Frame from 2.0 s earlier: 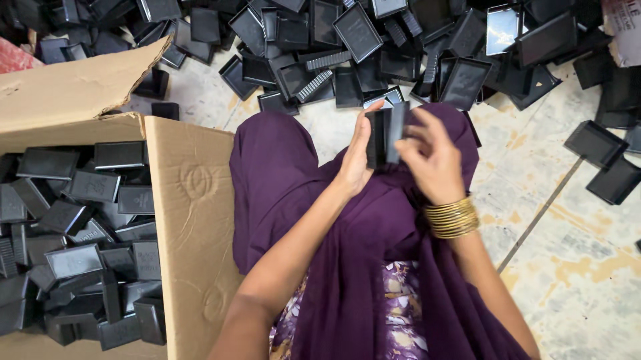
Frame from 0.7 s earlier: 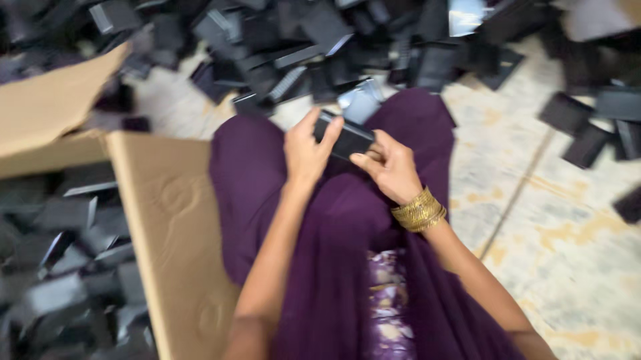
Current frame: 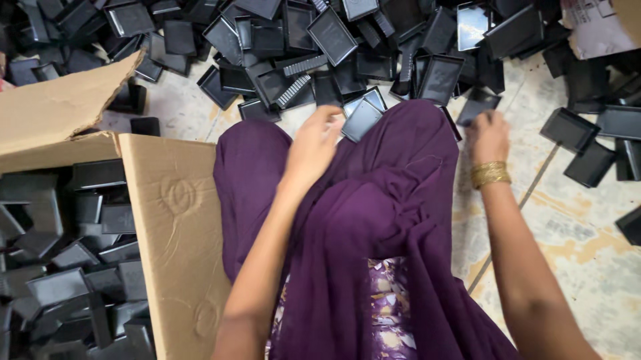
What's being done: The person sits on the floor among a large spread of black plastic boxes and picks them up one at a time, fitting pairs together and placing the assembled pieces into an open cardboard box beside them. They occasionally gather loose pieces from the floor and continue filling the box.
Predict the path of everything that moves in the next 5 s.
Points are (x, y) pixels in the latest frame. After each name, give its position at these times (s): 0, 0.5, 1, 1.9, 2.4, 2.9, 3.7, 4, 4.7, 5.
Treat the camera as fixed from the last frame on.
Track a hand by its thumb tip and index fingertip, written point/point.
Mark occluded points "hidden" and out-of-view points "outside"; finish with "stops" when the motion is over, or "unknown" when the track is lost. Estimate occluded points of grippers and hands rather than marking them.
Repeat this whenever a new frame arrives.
black plastic box tray: (325, 89) (327, 90) (373, 134) (340, 100) (348, 107) (352, 123) (417, 152) (438, 127) hidden hidden
black plastic box lid: (478, 107) (465, 162) (478, 143) (392, 103) (357, 106) (357, 121) (418, 148) (438, 124) (226, 203) (134, 237)
black plastic box tray: hidden hidden hidden hidden hidden hidden hidden hidden (290, 82) (253, 90)
black plastic box lid: (362, 120) (362, 120) (362, 120) (362, 120) (362, 120) (362, 120) (362, 120) (362, 120) (353, 128) (370, 84)
left hand: (329, 129)/(330, 115) (327, 106)/(327, 95) (352, 102)/(356, 108) (323, 96)/(339, 72) (329, 92)/(347, 73) (331, 91)/(340, 107) (284, 95)/(286, 88) (285, 96)/(283, 88) (272, 67)/(276, 58) (234, 69)/(255, 65)
right hand: (467, 125)/(476, 115) (475, 168)/(489, 166) (461, 161)/(485, 146) (384, 136)/(408, 98) (351, 140)/(367, 101) (353, 140)/(368, 113) (433, 161)/(424, 124) (433, 158)/(446, 101) (364, 118)/(346, 100) (390, 97)/(386, 81)

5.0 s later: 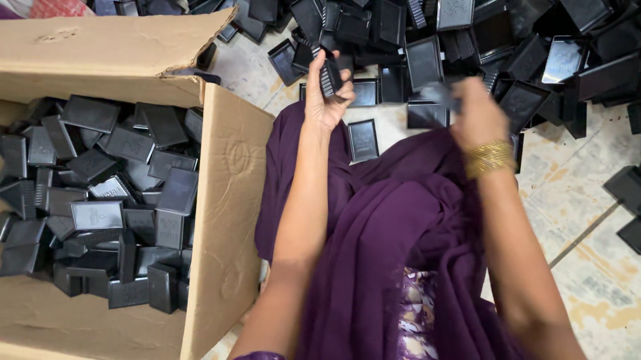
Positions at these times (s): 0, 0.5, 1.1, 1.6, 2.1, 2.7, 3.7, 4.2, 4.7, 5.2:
black plastic box tray: (329, 74) (397, 92) (405, 99) (410, 119) (284, 105) hidden hidden hidden hidden hidden
black plastic box lid: (441, 96) (473, 90) (416, 97) (415, 112) (291, 101) hidden hidden hidden hidden hidden
black plastic box tray: hidden hidden hidden hidden hidden hidden hidden (394, 82) (350, 103) (357, 106)
black plastic box lid: hidden hidden hidden hidden hidden hidden hidden (376, 178) (375, 162) (420, 90)
left hand: (318, 48)/(338, 50) (377, 65)/(403, 54) (392, 75)/(417, 61) (384, 78)/(384, 98) (250, 92)/(272, 97) (250, 104)/(275, 102) (395, 88)/(389, 81) (396, 79)/(387, 78) (331, 91)/(348, 65) (338, 84)/(362, 78)
right hand: (458, 114)/(459, 97) (458, 122)/(491, 98) (400, 124)/(428, 88) (406, 135)/(426, 114) (453, 139)/(462, 123) (618, 42)/outside (555, 73)/(576, 64) (523, 159)/(522, 154) (385, 158)/(376, 150) (427, 115)/(420, 113)

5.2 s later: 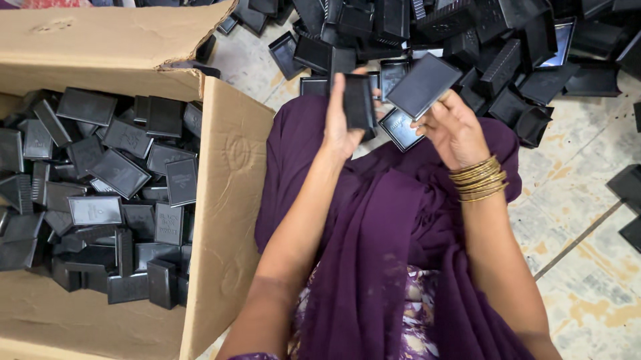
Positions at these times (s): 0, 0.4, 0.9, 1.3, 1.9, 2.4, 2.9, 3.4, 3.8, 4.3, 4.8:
black plastic box tray: (359, 101) (368, 105) (376, 109) (375, 111) (372, 134) hidden hidden hidden hidden hidden hidden
black plastic box lid: (424, 86) (387, 99) (388, 107) (385, 109) (371, 139) hidden hidden hidden hidden hidden hidden
black plastic box tray: hidden hidden hidden hidden hidden hidden (343, 65) (328, 95) (349, 99) (380, 111) (391, 118)
black plastic box lid: hidden hidden hidden hidden hidden hidden hidden hidden (594, 72) (495, 138) (407, 118)
left hand: (340, 78)/(364, 73) (386, 100)/(384, 77) (359, 83)/(384, 69) (354, 83)/(376, 67) (331, 86)/(356, 116) (319, 86)/(340, 82) (348, 78)/(345, 73) (304, 82)/(321, 67) (327, 79)/(352, 69) (365, 85)/(387, 75) (383, 94)/(403, 81)
right hand: (430, 111)/(423, 109) (400, 112)/(411, 103) (381, 129)/(401, 92) (380, 131)/(400, 98) (379, 154)/(387, 139) (296, 114)/(296, 68) (418, 66)/(426, 52) (496, 114)/(516, 85) (584, 92)/(598, 75) (483, 150)/(516, 130) (399, 130)/(426, 94)

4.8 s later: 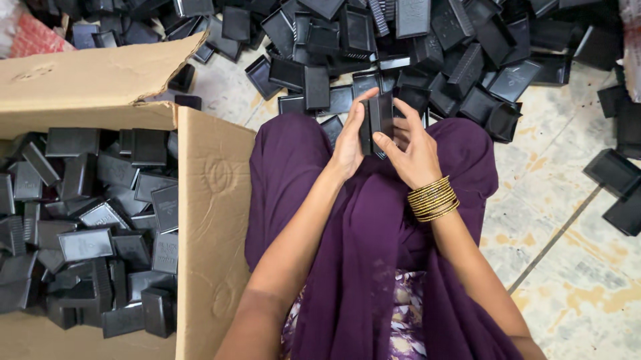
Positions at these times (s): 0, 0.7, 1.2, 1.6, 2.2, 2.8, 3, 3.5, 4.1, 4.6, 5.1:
black plastic box tray: (368, 126) (367, 124) (373, 139) (359, 141) hidden hidden hidden hidden hidden hidden hidden
black plastic box lid: (383, 124) (375, 122) (376, 135) (358, 147) (242, 187) (87, 241) stops
black plastic box tray: hidden hidden hidden hidden hidden hidden (496, 61) (387, 114) (414, 135) (385, 116) (367, 113)
black plastic box lid: hidden hidden hidden hidden hidden hidden hidden hidden (418, 107) (480, 116) (466, 123)
left hand: (357, 104)/(375, 90) (358, 105)/(375, 91) (363, 105)/(351, 123) (332, 112)/(340, 122) (291, 106)/(318, 107) (320, 105)/(330, 109) (333, 105)/(343, 111) (407, 144)/(406, 129) (405, 145)/(406, 135) (368, 117)/(373, 94) (347, 92)/(370, 81)
right hand: (375, 137)/(398, 100) (365, 142)/(385, 102) (370, 155)/(385, 113) (364, 164)/(379, 151) (252, 161)/(240, 104) (463, 61)/(500, 36) (478, 54)/(497, 46) (412, 107)/(420, 104) (432, 120)/(435, 115) (494, 115)/(488, 130) (457, 137)/(482, 115)

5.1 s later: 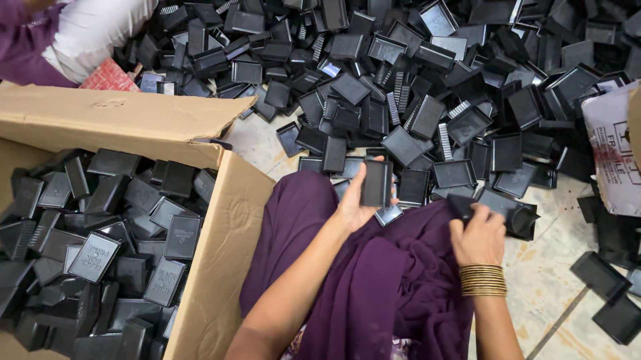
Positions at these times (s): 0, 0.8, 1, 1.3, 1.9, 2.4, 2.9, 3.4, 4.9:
black plastic box tray: (376, 184) (382, 198) (384, 197) (384, 205) (374, 186) hidden hidden hidden hidden
black plastic box lid: (462, 207) (392, 196) (391, 196) (387, 200) (378, 182) (246, 217) (71, 263) stops
black plastic box tray: (383, 206) (383, 206) (383, 206) (383, 206) (383, 206) (383, 206) (383, 206) (383, 209) (390, 182)
black plastic box lid: hidden hidden hidden hidden hidden hidden hidden (451, 222) (410, 182)
left hand: (360, 164)/(381, 158) (374, 173)/(393, 165) (373, 177)/(393, 168) (366, 173)/(376, 175) (324, 171)/(350, 174) (315, 172)/(333, 173) (331, 173)/(341, 177) (371, 201)/(373, 184) (375, 166)/(395, 156)
right hand: (453, 219)/(476, 203) (381, 208)/(404, 178) (375, 215)/(401, 181) (380, 223)/(396, 185) (372, 188)/(376, 179) (356, 189)/(355, 173) (485, 168)/(532, 150) (454, 199)/(465, 189) (397, 202)/(425, 174)

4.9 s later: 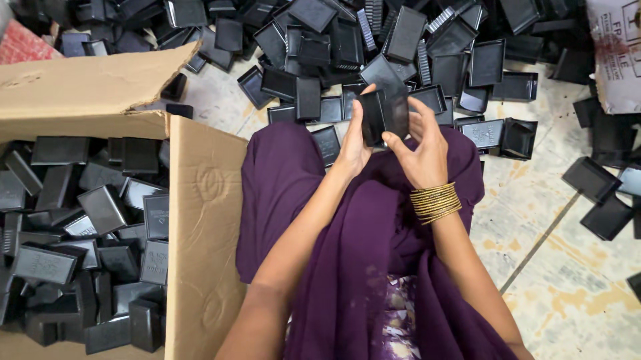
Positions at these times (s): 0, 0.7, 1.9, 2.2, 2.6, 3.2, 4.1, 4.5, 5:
black plastic box tray: (372, 118) (378, 120) (363, 138) (363, 146) (296, 106) hidden hidden hidden hidden
black plastic box lid: (395, 113) (389, 118) (368, 133) (365, 142) (282, 100) (116, 237) stops
black plastic box tray: hidden hidden (375, 122) (375, 122) (375, 122) (375, 122) (387, 116) (405, 126) (403, 128)
black plastic box lid: (483, 133) (483, 133) (483, 133) (483, 133) (483, 133) (483, 133) (469, 155) (475, 139) (422, 124)
left hand: (354, 102)/(374, 86) (364, 107)/(381, 94) (336, 108)/(349, 113) (334, 109)/(347, 117) (304, 111)/(332, 109) (366, 117)/(352, 102) (362, 100)/(390, 84) (389, 106)/(410, 91) (396, 109)/(413, 95)
right hand: (382, 138)/(409, 101) (380, 137)/(401, 103) (370, 154)/(380, 126) (365, 161)/(379, 149) (309, 137)/(318, 95) (532, 150)/(536, 148) (461, 165)/(484, 144) (455, 155)/(489, 131) (406, 141)/(441, 103)

